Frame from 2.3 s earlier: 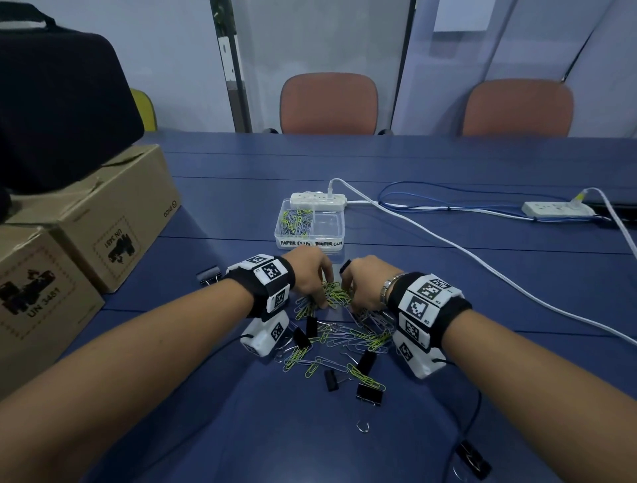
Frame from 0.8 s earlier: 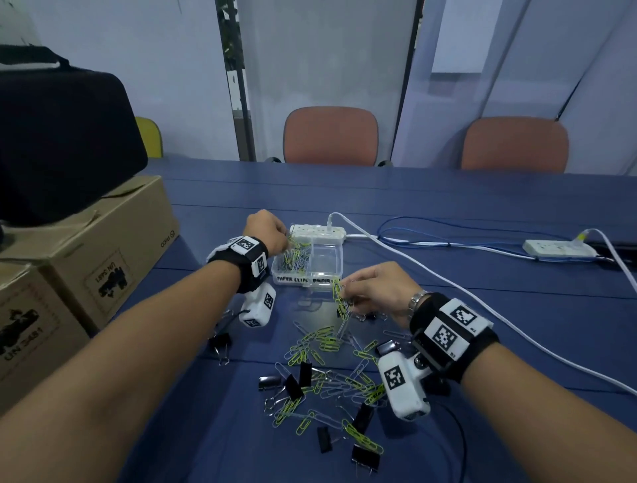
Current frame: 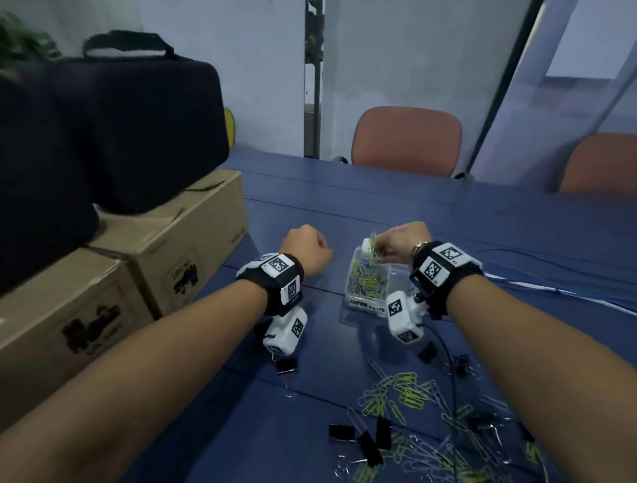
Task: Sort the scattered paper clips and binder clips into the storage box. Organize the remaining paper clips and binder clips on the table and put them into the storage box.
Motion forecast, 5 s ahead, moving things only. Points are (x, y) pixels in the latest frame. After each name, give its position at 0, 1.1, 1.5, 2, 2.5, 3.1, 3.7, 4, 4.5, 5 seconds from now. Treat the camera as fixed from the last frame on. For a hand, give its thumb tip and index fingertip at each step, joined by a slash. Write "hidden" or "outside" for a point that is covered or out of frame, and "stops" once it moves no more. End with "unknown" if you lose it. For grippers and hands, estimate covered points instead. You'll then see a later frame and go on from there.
black binder clip: (383, 433) (370, 446) (371, 442) (334, 380) hidden hidden hidden hidden hidden hidden
black binder clip: (369, 448) (369, 448) (369, 448) (369, 448) (326, 412) stops
small black binder clip: hidden hidden (398, 428) (385, 372) (384, 348) (444, 378) stops
left hand: (325, 255)/(327, 262) (401, 469)/(395, 422) (368, 470)/(375, 436) (330, 401)/(348, 374) (321, 428)/(332, 387) (424, 444)/(424, 421) outside outside outside outside
right hand: (376, 248)/(378, 242) (424, 386)/(418, 388) (384, 458)/(384, 422) (388, 382)/(399, 375) (384, 346)/(393, 343) (488, 352)/(472, 355) outside/(448, 473) outside outside (528, 428)/(528, 415)

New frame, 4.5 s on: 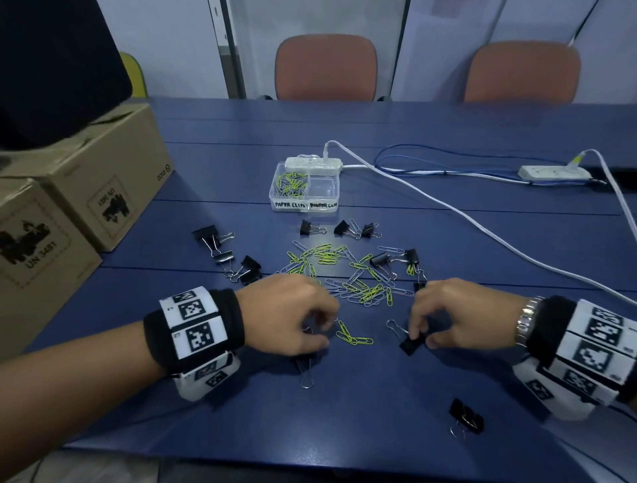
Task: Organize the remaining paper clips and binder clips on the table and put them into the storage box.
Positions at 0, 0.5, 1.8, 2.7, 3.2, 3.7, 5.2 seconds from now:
small black binder clip: (341, 228) (341, 228) (398, 228) (333, 225) stops
left hand: (326, 342)/(317, 329) (353, 336)/(354, 332) (400, 234)/(404, 223) (318, 233)/(339, 220) (291, 220)/(307, 221) (309, 262)/(313, 245) (294, 245)/(299, 237)
right hand: (426, 345)/(413, 340) (409, 256)/(410, 249) (427, 277)/(421, 263) (368, 239)/(356, 227) (369, 242)/(361, 236) (370, 251)/(367, 249) (366, 248)/(359, 243)

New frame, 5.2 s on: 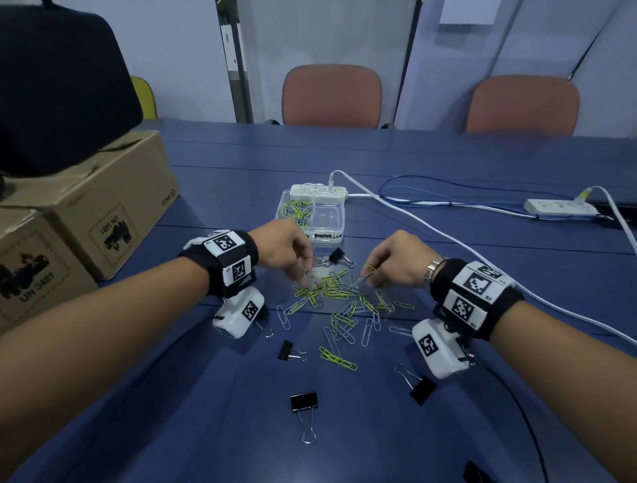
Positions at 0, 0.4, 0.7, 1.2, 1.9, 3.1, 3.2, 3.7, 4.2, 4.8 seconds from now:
bunch of green and silver paper clips: (304, 279) (301, 211) (297, 205) hidden hidden hidden hidden hidden hidden hidden
bunch of green and silver paper clips: (366, 278) (366, 252) (359, 236) (300, 186) hidden hidden hidden hidden hidden hidden
left hand: (299, 280)/(304, 272) (292, 215)/(293, 208) (290, 210)/(291, 207) (269, 199)/(277, 207) (284, 251)/(289, 252) (296, 305)/(305, 298) (294, 304)/(303, 297) (295, 341)/(317, 272) (293, 330)/(314, 269) (310, 300)/(321, 284)
right hand: (372, 285)/(365, 281) (360, 250)/(358, 245) (354, 228)/(351, 224) (301, 186)/(301, 180) (313, 219)/(308, 220) (318, 233)/(317, 228) (315, 232)/(318, 228) (343, 275)/(350, 286) (334, 307)/(346, 282) (333, 320)/(341, 301)

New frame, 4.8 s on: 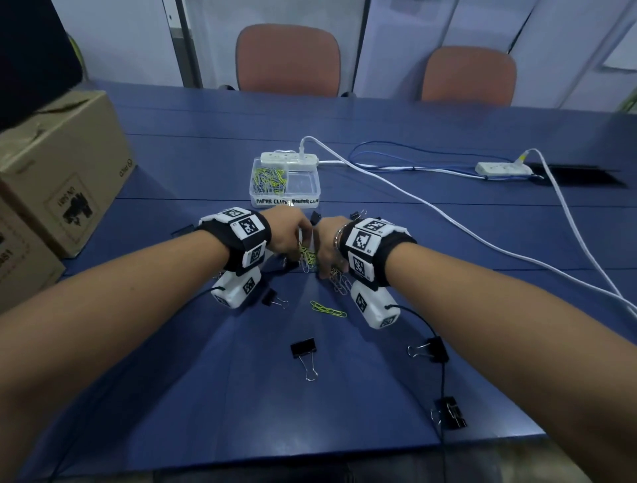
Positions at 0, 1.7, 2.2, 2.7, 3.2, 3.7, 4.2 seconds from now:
bunch of yellow-green paper clips: (308, 257) (271, 171) hidden hidden hidden hidden hidden
left hand: (296, 261)/(304, 246) (269, 176)/(266, 170) (249, 166)/(248, 159) (302, 250)/(306, 220) (307, 277)/(311, 244) (303, 263)/(309, 256) (305, 262)/(309, 254)

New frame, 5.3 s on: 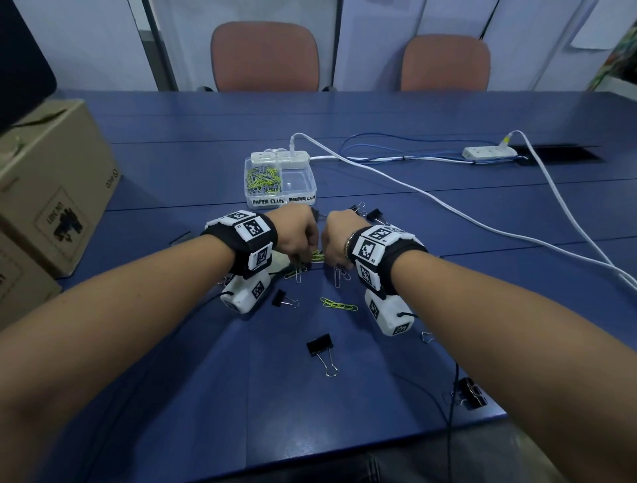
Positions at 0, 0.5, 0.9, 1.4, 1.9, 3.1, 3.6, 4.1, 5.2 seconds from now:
few yellow-green paper clips: (317, 258) (330, 241) (323, 215) (286, 152) hidden hidden hidden hidden hidden
few green and silver paper clips: hidden (299, 241) (287, 215) hidden hidden hidden hidden hidden hidden
left hand: (306, 261)/(311, 254) (292, 245)/(299, 242) (279, 217)/(284, 213) (254, 173)/(263, 167) (232, 160)/(238, 151) (307, 264)/(311, 250) (326, 272)/(314, 254) (314, 258)/(309, 248) (316, 293)/(311, 257)
right hand: (339, 259)/(332, 251) (348, 251)/(342, 248) (336, 227)/(329, 224) (294, 169)/(293, 165) (253, 169)/(268, 168) (332, 246)/(321, 251) (337, 286)/(329, 265) (337, 284)/(344, 270) (319, 302)/(323, 271)

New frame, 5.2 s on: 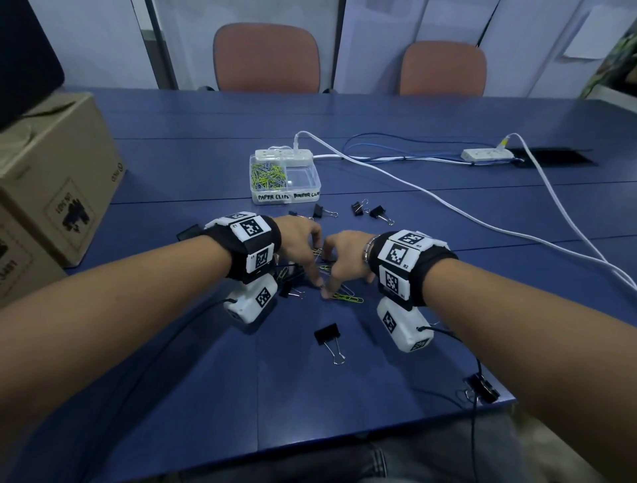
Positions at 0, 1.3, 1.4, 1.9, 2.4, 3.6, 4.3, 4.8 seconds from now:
large yellow-green paper clips: (346, 297) (357, 273) (349, 259) (342, 229) (329, 229) hidden hidden hidden
small bunch of mixed paper clips: hidden (309, 230) (306, 223) (298, 223) hidden hidden (295, 220) (285, 224)
left hand: (322, 285)/(317, 251) (298, 237)/(311, 230) (297, 230)/(308, 222) (298, 223)/(308, 219) (294, 216)/(295, 215) (289, 265)/(276, 262) (293, 217)/(301, 210) (289, 219)/(299, 219)
right hand: (326, 294)/(329, 264) (343, 258)/(339, 256) (338, 246)/(337, 245) (344, 225)/(340, 221) (336, 225)/(336, 227) (343, 202)/(348, 200) (309, 256)/(329, 251) (320, 266)/(323, 264)

